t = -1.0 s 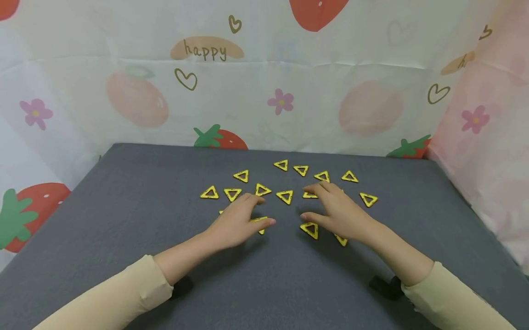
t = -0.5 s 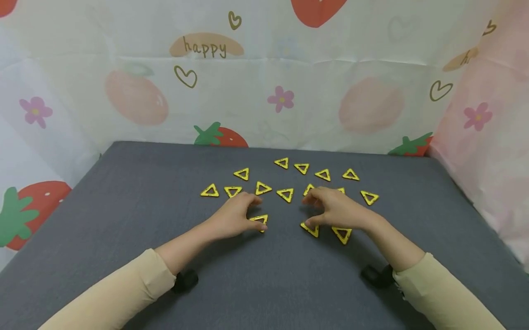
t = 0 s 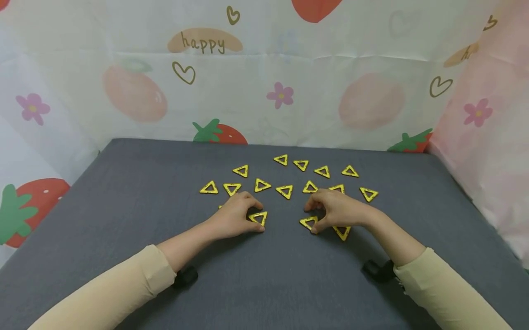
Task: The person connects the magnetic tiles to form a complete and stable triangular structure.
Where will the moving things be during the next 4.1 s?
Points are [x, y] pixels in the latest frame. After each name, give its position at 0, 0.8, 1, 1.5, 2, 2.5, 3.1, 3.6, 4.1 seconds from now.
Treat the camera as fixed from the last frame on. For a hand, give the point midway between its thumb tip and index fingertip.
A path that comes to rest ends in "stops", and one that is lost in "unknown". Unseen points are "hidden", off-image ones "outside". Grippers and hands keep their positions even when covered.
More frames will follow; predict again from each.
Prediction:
yellow and red triangular magnetic tile: [260, 218] [259, 218] [259, 218] [264, 224] [285, 240] [293, 249] stops
left hand: [261, 215] [261, 216] [261, 216] [265, 214] [283, 228] [293, 237] [286, 239] stops

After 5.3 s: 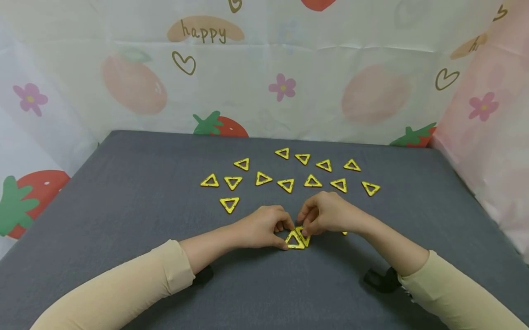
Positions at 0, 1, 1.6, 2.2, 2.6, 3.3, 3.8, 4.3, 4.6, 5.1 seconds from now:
yellow and red triangular magnetic tile: [230, 204] [230, 204] [230, 204] [230, 204] [230, 204] [230, 204] [230, 204] [230, 203] [238, 203] [261, 211]
left hand: [286, 235] [285, 234] [284, 235] [277, 217] [248, 192] [231, 199] [233, 201] [233, 201] [239, 199] [261, 207]
right hand: [296, 224] [292, 233] [291, 236] stops

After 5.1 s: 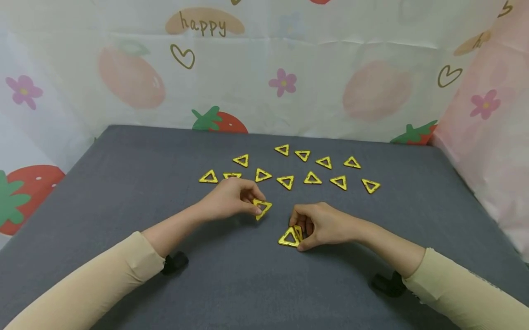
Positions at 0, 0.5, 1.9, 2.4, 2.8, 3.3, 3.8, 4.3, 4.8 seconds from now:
yellow and red triangular magnetic tile: [261, 208] [274, 222] [284, 230] stops
left hand: [260, 204] [274, 215] [281, 227] [284, 229] [285, 230] [283, 231] [270, 204] [224, 157] [206, 166]

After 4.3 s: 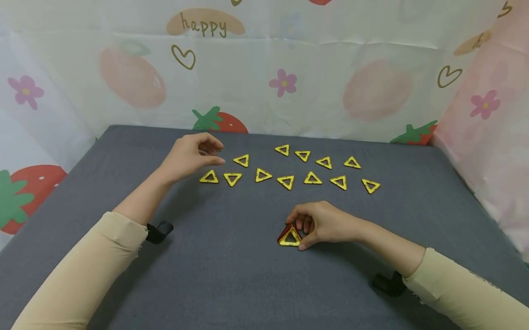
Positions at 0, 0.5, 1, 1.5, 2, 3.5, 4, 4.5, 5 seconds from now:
yellow and red triangular magnetic tile: [209, 178] [209, 178] [210, 177] [210, 178] [206, 181] [252, 185] [273, 205] [291, 228] [293, 242]
left hand: [224, 157] [207, 166] [212, 173] [213, 174] [212, 174] [248, 181] [267, 202] [280, 223] [282, 236]

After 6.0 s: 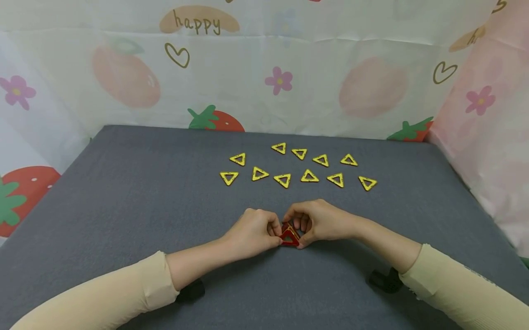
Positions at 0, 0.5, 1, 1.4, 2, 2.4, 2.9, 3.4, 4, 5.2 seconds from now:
yellow and red triangular magnetic tile: [289, 240] [289, 241] [288, 240] [288, 241] [287, 238] [283, 224] [261, 193] [232, 177] [202, 159] [187, 164]
yellow and red triangular magnetic tile: [293, 231] [294, 232] [293, 232] [294, 232] [293, 230] [288, 216] [267, 188] [238, 171] [208, 153] [192, 159]
yellow and red triangular magnetic tile: [284, 230] [285, 230] [285, 229] [285, 230] [285, 227] [281, 215] [259, 187] [229, 171] [199, 153] [184, 159]
yellow and red triangular magnetic tile: [289, 237] [290, 237] [288, 237] [288, 236] [287, 233] [283, 221] [261, 190] [231, 174] [200, 156] [185, 162]
left hand: [276, 235] [277, 235] [281, 232] [280, 234] [280, 232] [276, 218] [253, 188] [226, 173] [197, 156] [184, 161]
right hand: [286, 231] [287, 231] [290, 234] [290, 234] [289, 233] [284, 220] [264, 193] [238, 175] [210, 159] [195, 164]

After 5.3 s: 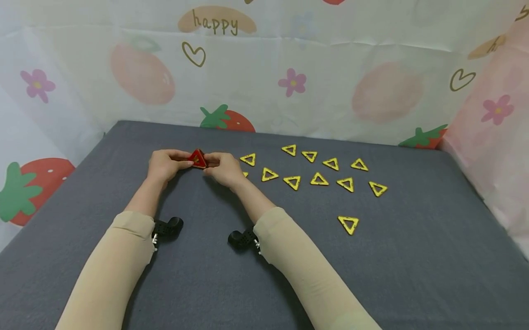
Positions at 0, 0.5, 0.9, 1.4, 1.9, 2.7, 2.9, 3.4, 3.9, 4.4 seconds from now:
left hand: [194, 159] [194, 160] [190, 153] [213, 149] [240, 172] [238, 173] [238, 174] [238, 176] stops
right hand: [205, 163] [206, 162] [217, 150] [246, 142] [284, 161] [333, 200] [335, 211] [334, 218] stops

